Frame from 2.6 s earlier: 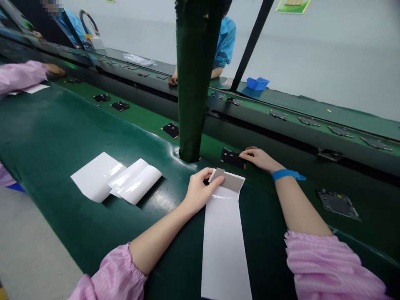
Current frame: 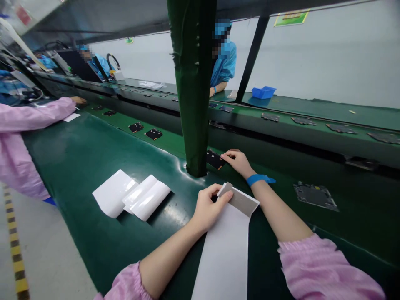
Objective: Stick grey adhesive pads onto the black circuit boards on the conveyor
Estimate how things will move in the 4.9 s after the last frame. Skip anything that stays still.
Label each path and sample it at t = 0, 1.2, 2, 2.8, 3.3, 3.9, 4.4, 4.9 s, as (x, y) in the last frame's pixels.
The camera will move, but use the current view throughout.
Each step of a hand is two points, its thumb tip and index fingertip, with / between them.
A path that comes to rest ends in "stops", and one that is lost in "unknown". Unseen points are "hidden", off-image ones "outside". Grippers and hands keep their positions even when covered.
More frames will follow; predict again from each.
white backing sheet with grey adhesive pads: (226, 246) (226, 247) (228, 249) (228, 233) (225, 224) (223, 246) (224, 247) (227, 243)
black circuit board: (214, 160) (235, 167) hidden hidden hidden hidden (352, 221) (352, 221)
right hand: (220, 155)/(221, 159) (241, 165)/(245, 166) (227, 183)/(226, 186) (224, 183)/(225, 185) unknown

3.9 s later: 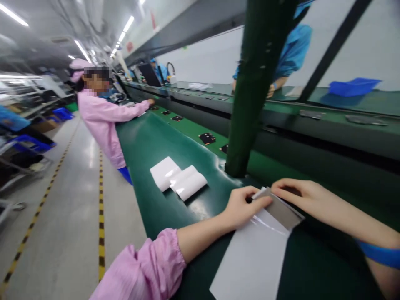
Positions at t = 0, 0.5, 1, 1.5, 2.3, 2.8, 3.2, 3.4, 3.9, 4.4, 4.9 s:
white backing sheet with grey adhesive pads: (258, 252) (260, 253) (264, 250) (262, 252) (260, 248) (263, 251) (266, 248) (265, 248) (266, 248) (266, 255) (267, 265)
black circuit board: (225, 148) (225, 148) (225, 148) (225, 148) (225, 148) hidden hidden hidden hidden (332, 202) (385, 216)
left hand: (272, 198)/(270, 201) (277, 198)/(270, 203) (278, 203)/(276, 206) (279, 204)/(276, 207) (270, 194)/(269, 197) (274, 197)/(272, 202) (273, 196)/(272, 201) (273, 197)/(272, 202) (274, 197)/(272, 202) stops
right hand: (272, 190)/(270, 196) (275, 177)/(274, 181) (256, 158)/(256, 162) (264, 163)/(264, 164) (263, 184)/(270, 192) (255, 161)/(256, 166) (254, 159)/(253, 164) (256, 161)/(255, 166) (263, 166)/(264, 165) (335, 218)/(346, 209) (389, 226)/outside

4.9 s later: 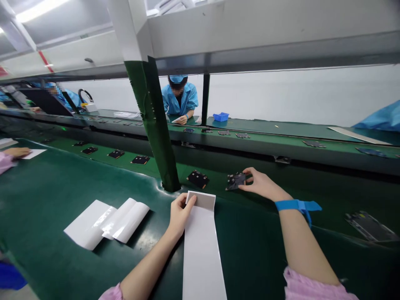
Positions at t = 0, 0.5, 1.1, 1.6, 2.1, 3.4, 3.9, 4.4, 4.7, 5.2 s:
white backing sheet with grey adhesive pads: (202, 248) (204, 247) (203, 246) (203, 246) (203, 245) (194, 250) stops
black circuit board: (236, 181) (266, 193) (324, 215) (324, 215) (324, 215) (324, 215) (324, 215) (324, 215) (324, 215) hidden
black circuit board: (198, 179) (198, 179) (214, 182) (249, 179) (288, 205) stops
left hand: (196, 196)/(196, 199) (197, 196)/(196, 200) (196, 196)/(195, 200) (196, 196)/(195, 200) (197, 196)/(195, 200) (191, 194)/(186, 200) (196, 197)/(190, 194) (193, 195)/(189, 194) (194, 195)/(190, 195) (196, 196)/(192, 195)
right hand: (240, 185)/(242, 174) (234, 185)/(238, 180) (219, 191)/(223, 181) (238, 175)/(246, 170) (222, 178)/(223, 180) (198, 194)/(205, 201) (200, 191)/(208, 200) (205, 188)/(207, 190) (205, 189)/(208, 193) (202, 180)/(206, 182)

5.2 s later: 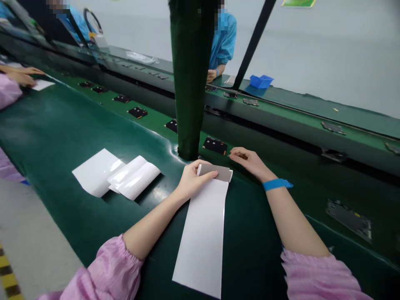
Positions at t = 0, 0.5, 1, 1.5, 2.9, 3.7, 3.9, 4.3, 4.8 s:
white backing sheet with grey adhesive pads: (205, 226) (205, 219) (205, 220) (205, 214) (208, 208) (209, 211) (212, 214) stops
black circuit board: (215, 146) (215, 146) (215, 146) (215, 146) (215, 146) (276, 173) (277, 173) (328, 175) (301, 181)
left hand: (218, 173)/(212, 170) (219, 174)/(215, 170) (218, 174)/(215, 170) (215, 170)/(210, 167) (209, 164)/(205, 162) stops
right hand: (228, 155)/(230, 159) (231, 146)/(232, 149) (235, 150)/(239, 153) (229, 153)/(231, 156) (219, 144)/(220, 145) (271, 177)/(290, 184) (270, 176)/(285, 175) (316, 169)/(321, 163) (269, 177)/(276, 172)

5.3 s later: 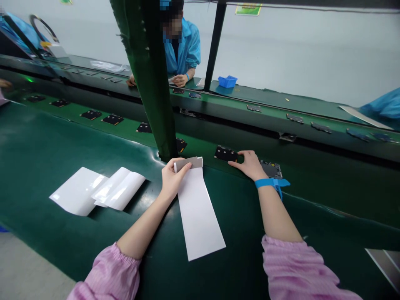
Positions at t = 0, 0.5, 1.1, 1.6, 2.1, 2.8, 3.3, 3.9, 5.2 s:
white backing sheet with grey adhesive pads: (198, 208) (198, 208) (191, 214) (190, 216) (191, 215) (190, 217) (190, 217) (190, 213) (192, 209)
black circuit board: (226, 154) (267, 146) (259, 163) (259, 163) (259, 163) (259, 163) (259, 163) (259, 163) hidden
left hand: (191, 164)/(186, 162) (191, 164)/(187, 163) (196, 169)/(193, 167) stops
right hand: (228, 161)/(236, 154) (256, 147)/(257, 142) (203, 163)/(204, 164) (206, 160)/(207, 164) (211, 150)/(211, 152) (211, 150)/(211, 153) (197, 162)/(201, 164) (198, 139)/(201, 143) unknown

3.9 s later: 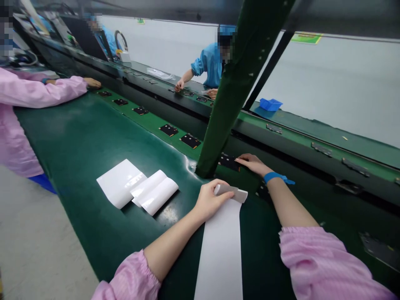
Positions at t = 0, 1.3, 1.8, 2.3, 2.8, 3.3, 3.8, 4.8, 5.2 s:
white backing sheet with grey adhesive pads: (221, 244) (222, 239) (222, 239) (219, 248) (220, 246) (241, 247) (241, 243) (238, 257) (234, 244)
black circuit board: (264, 192) hidden hidden (323, 220) (323, 220) hidden hidden hidden hidden
black circuit board: (229, 162) (229, 162) (229, 162) (229, 162) (292, 192) hidden hidden (349, 237) hidden
left hand: (233, 192)/(230, 189) (235, 194)/(230, 189) (235, 195)/(229, 189) (233, 192)/(228, 188) (233, 192)/(228, 189) (245, 193)/(237, 188) (254, 201)/(243, 193) (250, 196)/(241, 190) (250, 198)/(241, 191)

